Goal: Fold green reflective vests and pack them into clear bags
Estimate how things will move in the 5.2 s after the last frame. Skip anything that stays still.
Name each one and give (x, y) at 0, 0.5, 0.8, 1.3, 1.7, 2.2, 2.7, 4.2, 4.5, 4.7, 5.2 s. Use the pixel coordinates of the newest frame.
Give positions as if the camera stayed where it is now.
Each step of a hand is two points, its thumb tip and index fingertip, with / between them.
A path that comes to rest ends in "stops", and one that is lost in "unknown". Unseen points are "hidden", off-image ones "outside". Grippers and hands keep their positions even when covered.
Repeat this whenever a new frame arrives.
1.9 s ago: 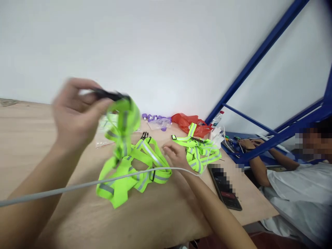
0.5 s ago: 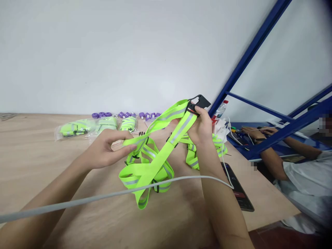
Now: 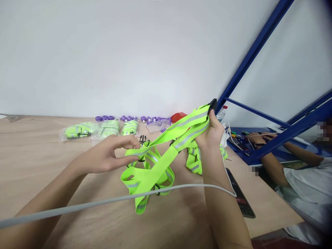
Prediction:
green reflective strap vest with black buckles: (158, 158) (158, 157) (157, 152) (155, 149) (155, 143) (150, 126) (142, 118) (89, 165) (107, 168) (119, 183) (127, 182)
left hand: (138, 156)/(137, 154) (141, 156)/(137, 155) (135, 139)/(136, 134) (136, 147)/(129, 145) (129, 140)/(123, 142) (106, 111)/(93, 112) (79, 100)/(72, 90) unknown
right hand: (210, 108)/(206, 108) (211, 109)/(206, 109) (213, 111)/(207, 111) (207, 111)/(200, 112) (214, 111)/(208, 112) (222, 111)/(222, 108) (227, 114)/(226, 110) (211, 116)/(205, 115) (182, 134)/(182, 133) (167, 156)/(162, 145) (153, 147)/(148, 134)

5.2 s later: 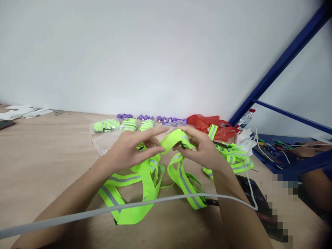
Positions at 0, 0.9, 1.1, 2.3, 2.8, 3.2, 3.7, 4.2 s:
green reflective strap vest with black buckles: (151, 176) (176, 169) (173, 165) (164, 168) (170, 167) (170, 163) (160, 157) (162, 149)
left hand: (163, 149)/(173, 130) (170, 175)/(178, 165) (164, 157)/(164, 150) (118, 118)/(113, 118) (165, 164)/(157, 164) (150, 130)/(151, 134) (102, 94)/(109, 94) (98, 92)/(104, 92)
right hand: (175, 147)/(170, 133) (234, 124)/(227, 110) (237, 122)/(229, 105) (202, 133)/(199, 130) (203, 130)/(211, 131) (203, 133)/(204, 126) (196, 137)/(194, 131) (202, 126)/(202, 122)

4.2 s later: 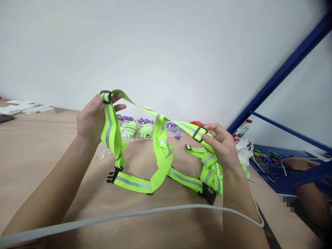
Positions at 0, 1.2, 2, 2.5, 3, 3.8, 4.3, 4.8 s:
green reflective strap vest with black buckles: (162, 154) (147, 155) (155, 157) (171, 167) (180, 171) (183, 170) (174, 183) hidden
left hand: (106, 95)/(111, 96) (101, 92)/(105, 97) (127, 117)/(126, 122) (111, 104)/(113, 86) (165, 190)/(146, 182) (137, 113)/(135, 131) unknown
right hand: (201, 134)/(201, 130) (176, 157)/(177, 137) (239, 129)/(227, 143) (288, 141)/(256, 136) (260, 137)/(237, 129) (262, 135)/(250, 132) unknown

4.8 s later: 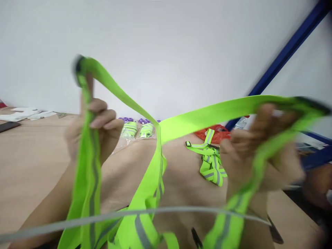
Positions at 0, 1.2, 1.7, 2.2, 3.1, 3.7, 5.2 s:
green reflective strap vest with black buckles: (153, 173) (147, 174) (151, 168) (155, 166) (158, 163) (159, 162) (164, 161)
left hand: (94, 102)/(79, 84) (146, 155)/(153, 144) (178, 187)/(172, 188) (181, 178)/(177, 180) (177, 175)/(168, 181) (178, 187)/(178, 170) (178, 205)/(187, 190)
right hand: (258, 128)/(241, 114) (182, 148)/(185, 154) (182, 178)/(178, 180) (177, 179)/(174, 175) (200, 154)/(205, 157) (208, 150)/(209, 151) (247, 152)/(255, 150)

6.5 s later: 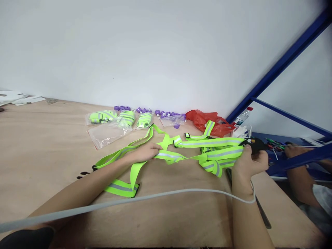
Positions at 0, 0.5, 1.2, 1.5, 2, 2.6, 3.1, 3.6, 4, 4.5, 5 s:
green reflective strap vest with black buckles: (165, 154) (164, 157) (168, 157) (167, 159) (163, 162) (165, 160) (165, 159) (162, 162) (158, 163) (156, 163) (161, 160)
left hand: (159, 154)/(160, 158) (168, 164)/(156, 177) (182, 156)/(177, 149) (173, 162)/(172, 154) (178, 142)/(179, 140) (172, 152)/(175, 145) (173, 140)/(176, 134) (163, 128)/(162, 128) (157, 135)/(157, 133) (159, 140)/(160, 134) (155, 136)/(156, 130)
right hand: (245, 145)/(249, 145) (242, 146)/(244, 149) (236, 144)/(238, 145) (235, 143)/(236, 143) (233, 143)/(234, 144) (232, 143)/(232, 143) (227, 143)/(225, 140) (204, 156)/(212, 158) (185, 138)/(185, 141) (173, 139)/(167, 135) (188, 128)/(186, 121)

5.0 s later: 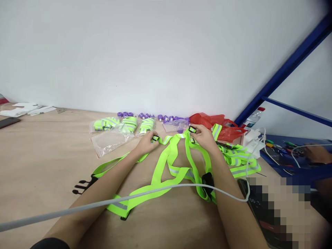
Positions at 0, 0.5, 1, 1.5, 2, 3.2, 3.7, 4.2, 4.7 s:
left hand: (157, 142)/(158, 136) (182, 168)/(187, 157) (180, 172)/(182, 156) (180, 172)/(183, 157) (172, 146)/(175, 139) (168, 136)/(167, 140) (171, 147)/(173, 135) (161, 135)/(162, 131) (162, 133)/(157, 137)
right hand: (191, 133)/(189, 125) (191, 134)/(188, 126) (200, 127)/(200, 119) (189, 132)/(187, 131) (185, 133)/(182, 130) (170, 141)/(167, 130) (178, 139)/(172, 133) (172, 140)/(170, 137) (172, 137)/(170, 133)

